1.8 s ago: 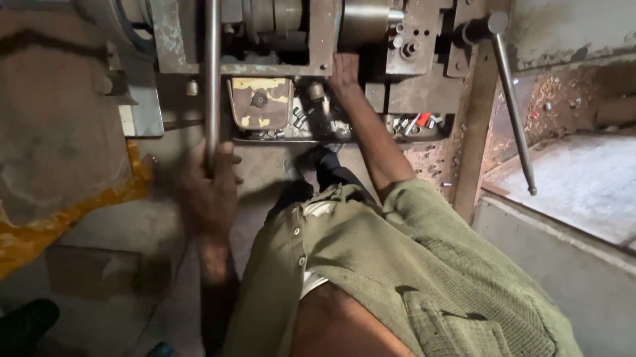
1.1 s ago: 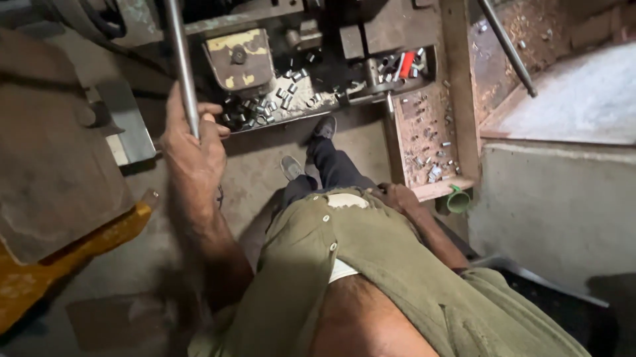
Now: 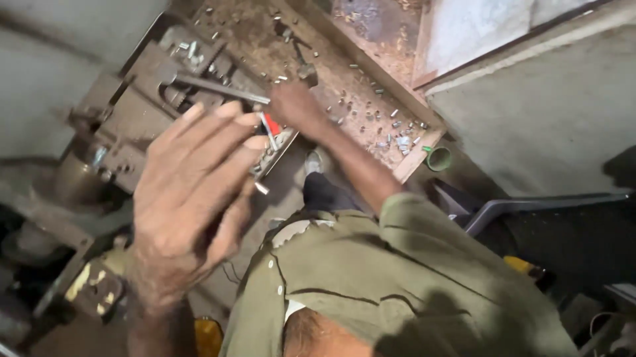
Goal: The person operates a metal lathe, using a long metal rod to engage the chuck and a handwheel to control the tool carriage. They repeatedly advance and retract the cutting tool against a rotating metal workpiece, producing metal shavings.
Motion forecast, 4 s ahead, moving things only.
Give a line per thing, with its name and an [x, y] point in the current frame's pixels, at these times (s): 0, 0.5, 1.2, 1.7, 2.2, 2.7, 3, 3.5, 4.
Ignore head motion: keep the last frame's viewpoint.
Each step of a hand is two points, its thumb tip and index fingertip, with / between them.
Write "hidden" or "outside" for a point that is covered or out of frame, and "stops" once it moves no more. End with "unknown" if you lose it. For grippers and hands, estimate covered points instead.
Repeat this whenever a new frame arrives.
long steel lever rod with red cloth tie: hidden hidden hidden [88, 156] [88, 156] [66, 211] [63, 229] [54, 231] [51, 234]
steel lever handle with round hub: [227, 90] [224, 100] [221, 112] [397, 91] [392, 77] [326, 57] [310, 59] [270, 61] [274, 47]
left hand: [245, 176]/[255, 131] outside [424, 222]/[442, 180] [229, 245]/[224, 248] [77, 324]/[46, 338] outside outside outside outside
right hand: [259, 114]/[278, 107] [234, 125]/[250, 117] [252, 135]/[264, 128] [392, 136]/[411, 141] [392, 120]/[420, 117] [337, 108]/[354, 96] [309, 116]/[341, 107] [268, 130]/[296, 113] [273, 118]/[295, 99]

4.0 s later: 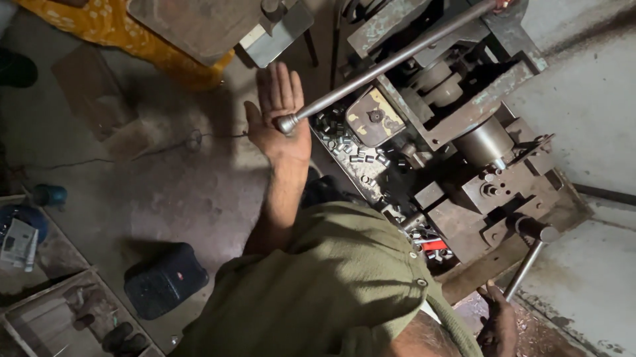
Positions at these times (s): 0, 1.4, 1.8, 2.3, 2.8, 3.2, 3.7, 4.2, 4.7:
long steel lever rod with red cloth tie: [394, 60] [389, 64] [388, 71] [383, 79] [216, 103] [221, 93] [257, 90] [290, 61] [310, 53]
steel lever handle with round hub: [523, 272] [515, 275] [515, 293] [617, 251] stops
round metal handwheel: hidden hidden hidden hidden [386, 211] [395, 209] [406, 239] [393, 252] [389, 254]
left hand: [243, 103]/[262, 69] [234, 95]/[283, 87] [222, 88]/[277, 82] [240, 86]/[271, 84] [127, 213]/[143, 206] [122, 207]/[147, 208] [126, 178]/[152, 169] [157, 88]/[181, 96] [184, 53]/[206, 59]
right hand: [492, 284]/[487, 286] [491, 291]/[496, 294] [456, 290]/[461, 287] [406, 237]/[408, 233] [379, 202]/[373, 202] [382, 199]/[373, 198] [380, 227]/[368, 227] [401, 269]/[395, 269] [388, 276]/[383, 274]

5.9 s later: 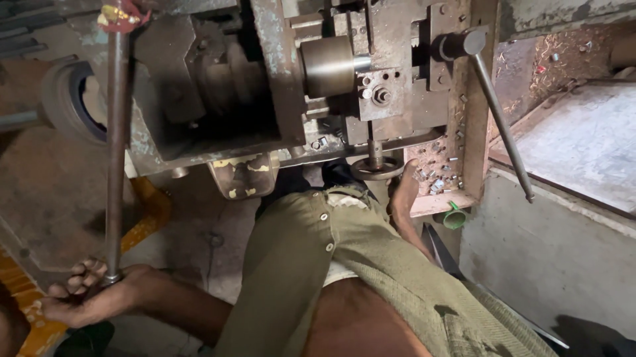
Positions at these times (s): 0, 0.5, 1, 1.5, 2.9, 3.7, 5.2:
left hand: [44, 311]/[72, 288] [37, 310]/[72, 291] [42, 310]/[63, 285] [40, 306]/[63, 282] [32, 308]/[46, 282] [31, 309]/[56, 285] [33, 306]/[44, 282]
right hand: [416, 163]/[391, 180] [417, 160]/[393, 179] [418, 158]/[398, 181] [359, 172]/[359, 174] [362, 185]/[358, 186] [415, 160]/[401, 181] [372, 184]/[371, 184]

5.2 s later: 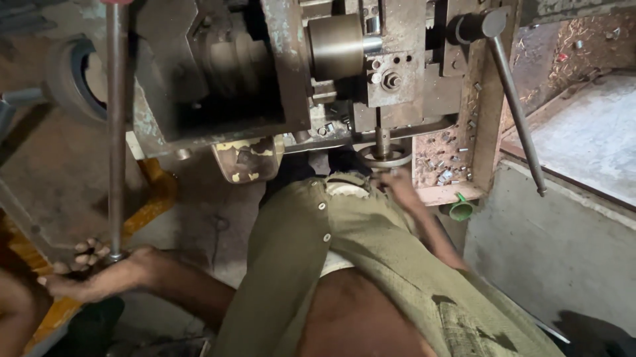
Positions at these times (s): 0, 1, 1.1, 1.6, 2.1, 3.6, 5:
left hand: [48, 284]/[58, 261] [44, 286]/[72, 265] [44, 286]/[73, 265] [51, 284]/[72, 261] [90, 276]/[60, 272] [53, 291]/[58, 264] [51, 292]/[66, 265]
right hand: [382, 175]/[380, 175] [423, 152]/[409, 172] [424, 150]/[412, 172] [354, 167]/[354, 163] [369, 161]/[369, 154] [430, 151]/[406, 168] [362, 176]/[361, 168]

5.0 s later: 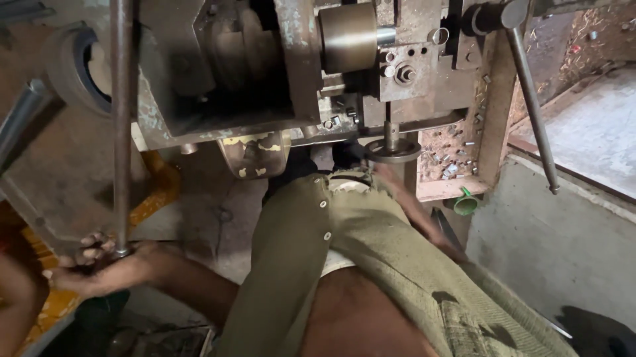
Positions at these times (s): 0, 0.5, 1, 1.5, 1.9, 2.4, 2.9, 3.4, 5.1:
long steel lever rod with red cloth tie: [122, 117] [134, 119] [110, 116] [137, 107] [136, 110] [131, 111] [122, 113] [129, 113] [147, 110]
left hand: [59, 281]/[73, 254] [71, 277]/[79, 252] [48, 286]/[59, 260] [97, 271]/[78, 255] [68, 281]/[73, 251] [74, 276]/[88, 254] [55, 280]/[79, 257] [60, 278]/[83, 255] [100, 273]/[117, 249]
right hand: [369, 167]/[368, 159] [397, 159]/[390, 165] [423, 139]/[400, 142] [432, 142]/[411, 146] [416, 154]/[406, 152] [383, 153]/[379, 146] [370, 157]/[374, 148] [438, 141]/[412, 146] [391, 145]/[372, 138]

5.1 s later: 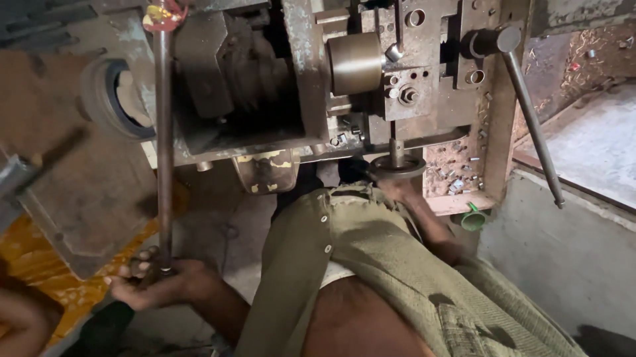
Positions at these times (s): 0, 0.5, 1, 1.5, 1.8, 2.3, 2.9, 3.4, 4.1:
long steel lever rod with red cloth tie: [165, 137] [179, 128] [177, 142] [125, 182] [116, 194] [142, 145] [144, 145] [142, 142] [148, 141]
round metal handwheel: [396, 166] [403, 164] [401, 160] [375, 152] [378, 154] [397, 168] stops
left hand: [117, 293]/[133, 270] [124, 277]/[139, 264] [115, 279]/[138, 269] [130, 302]/[102, 334] [105, 352]/[107, 347] [84, 317]/[99, 283] [81, 308]/[93, 278] [83, 312]/[95, 276] [85, 300]/[105, 277]
right hand: [394, 164]/[375, 158] [386, 166]/[376, 158] [377, 164]/[371, 163] [352, 163]/[353, 163] [354, 172]/[354, 174] [377, 184]/[380, 177] [441, 162]/[424, 183] [438, 157]/[424, 178] [384, 183]/[379, 180]

